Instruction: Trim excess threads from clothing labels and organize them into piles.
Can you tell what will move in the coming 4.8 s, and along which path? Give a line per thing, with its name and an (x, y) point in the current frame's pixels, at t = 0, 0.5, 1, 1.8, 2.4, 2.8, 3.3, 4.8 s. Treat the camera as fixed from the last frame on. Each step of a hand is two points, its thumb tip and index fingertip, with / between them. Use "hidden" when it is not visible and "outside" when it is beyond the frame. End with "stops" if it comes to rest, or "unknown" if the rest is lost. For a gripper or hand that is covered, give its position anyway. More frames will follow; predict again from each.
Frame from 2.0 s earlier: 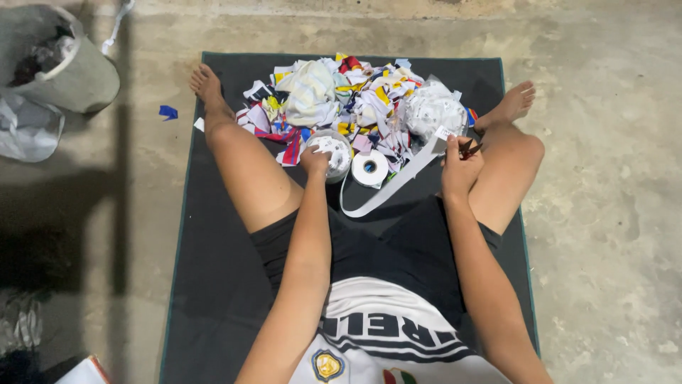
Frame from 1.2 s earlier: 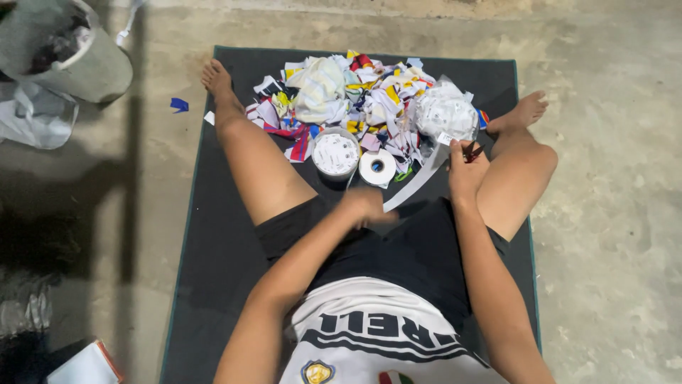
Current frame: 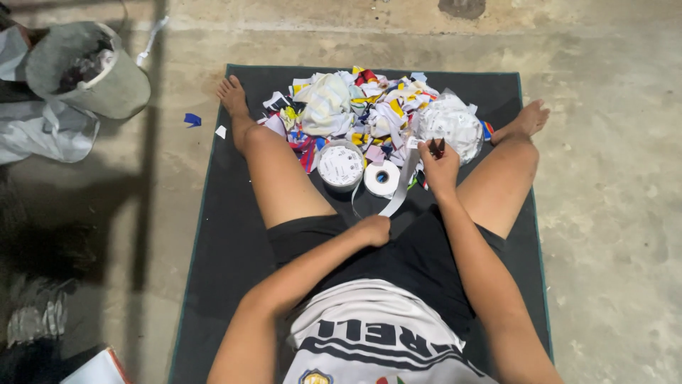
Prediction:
red and black thread snips: (437, 148) (432, 158) (421, 165) (427, 166) (423, 169) (416, 172) stops
white printed label ribbon on a roll: (403, 186) (399, 184) (386, 166) (387, 170) (396, 175) (397, 181) stops
left hand: (391, 230)/(384, 230) (392, 144)/(396, 138) (388, 158)/(382, 139) (386, 168)/(386, 140) (394, 176)/(398, 147) (396, 180)/(402, 150) (396, 182)/(403, 155) (398, 184)/(406, 157)
right hand: (422, 143)/(423, 146) (412, 162)/(414, 164) (400, 174)/(402, 175) (418, 171)/(428, 167) (422, 170)/(428, 169) (413, 172)/(419, 170) stops

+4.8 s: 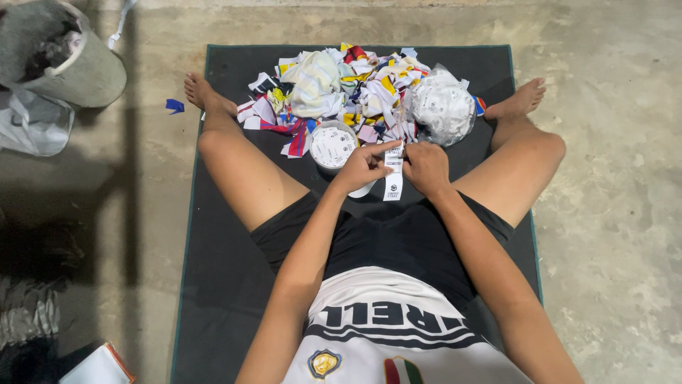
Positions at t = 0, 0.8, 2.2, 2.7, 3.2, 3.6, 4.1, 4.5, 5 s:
red and black thread snips: (405, 158) (405, 154) (463, 150) (452, 145) (436, 154) (427, 157) (420, 161) (422, 161) (430, 157)
white printed label ribbon on a roll: (393, 171) (393, 169) (411, 158) (405, 169) (410, 147) (398, 146) (388, 145) (392, 143) (398, 142)
left hand: (390, 172)/(397, 143) (390, 169)/(397, 138) (336, 145)/(318, 145) (348, 136)/(333, 132) (418, 157)/(409, 127) (397, 141)/(394, 119) (382, 138)/(380, 114) (391, 137)/(390, 113) (400, 133)/(403, 115)
right hand: (405, 158)/(409, 159) (403, 157)/(411, 155) (454, 139)/(456, 143) (441, 136)/(446, 137) (419, 149)/(421, 148) (406, 162)/(409, 161) (403, 169)/(404, 166) (403, 167)/(405, 164) (407, 161)/(410, 159)

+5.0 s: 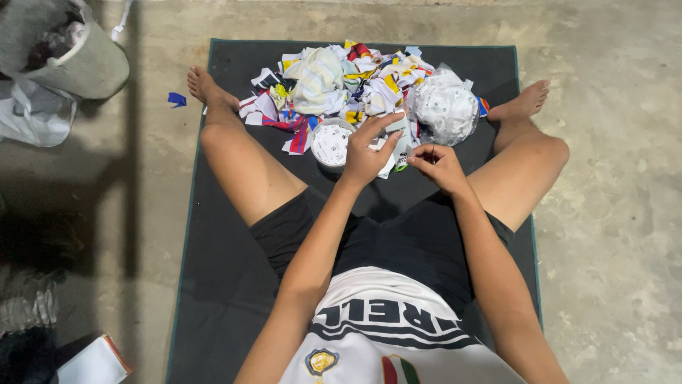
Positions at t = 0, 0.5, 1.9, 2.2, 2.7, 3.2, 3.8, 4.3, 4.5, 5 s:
red and black thread snips: (432, 156) (434, 141) (422, 147) stops
white printed label ribbon on a roll: (400, 140) (388, 140) (401, 153) stops
left hand: (401, 131)/(405, 112) (388, 137)/(391, 112) (401, 154)/(411, 123) (402, 155)/(411, 126) (401, 157)/(409, 129) (401, 155)/(408, 128) (401, 157)/(408, 128) (402, 156)/(409, 127) stops
right hand: (408, 160)/(411, 157) (420, 148)/(425, 148) (421, 150)/(429, 145) (417, 147)/(424, 145) stops

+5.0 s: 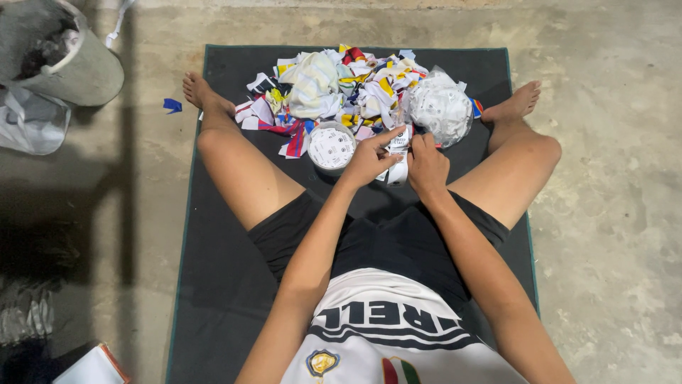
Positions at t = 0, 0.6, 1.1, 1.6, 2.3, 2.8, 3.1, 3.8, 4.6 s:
red and black thread snips: (411, 148) (411, 148) (411, 148) (431, 140) (423, 148) (433, 142) (437, 140) (437, 144) (423, 153)
white printed label ribbon on a roll: (399, 154) (399, 149) (400, 138) (396, 139) (400, 147) (410, 140) (390, 155) (390, 161) (398, 139)
white clothing label: hidden hidden (397, 165) (393, 165) (394, 172) (385, 143) (342, 155) (325, 151) hidden
left hand: (400, 158)/(406, 127) (398, 157)/(405, 128) (396, 158)/(404, 129) (395, 157)/(403, 123) (402, 166)/(407, 132) (384, 154)/(383, 138) (353, 162)/(346, 157) (317, 147)/(316, 154) (392, 138)/(384, 113)

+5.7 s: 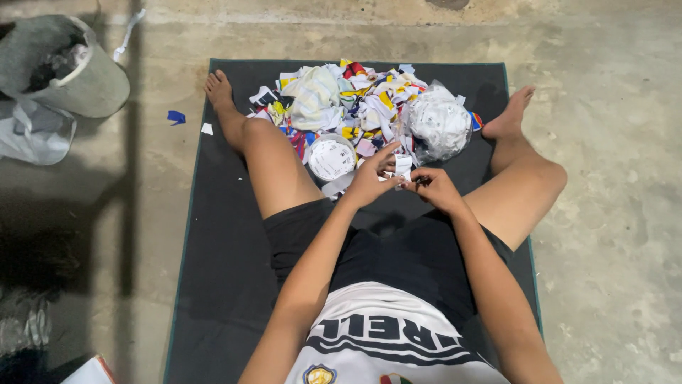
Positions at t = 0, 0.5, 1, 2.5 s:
red and black thread snips: (422, 181) (417, 172) (417, 167) (409, 169)
white printed label ribbon on a roll: (402, 167) (380, 160) (395, 178) (396, 177)
left hand: (402, 180)/(398, 139) (381, 164)/(379, 131) (394, 178)/(399, 148) (397, 179)/(400, 148)
right hand: (403, 186)/(409, 182) (403, 175)/(409, 171) (414, 164)/(424, 162) (412, 173)/(414, 165)

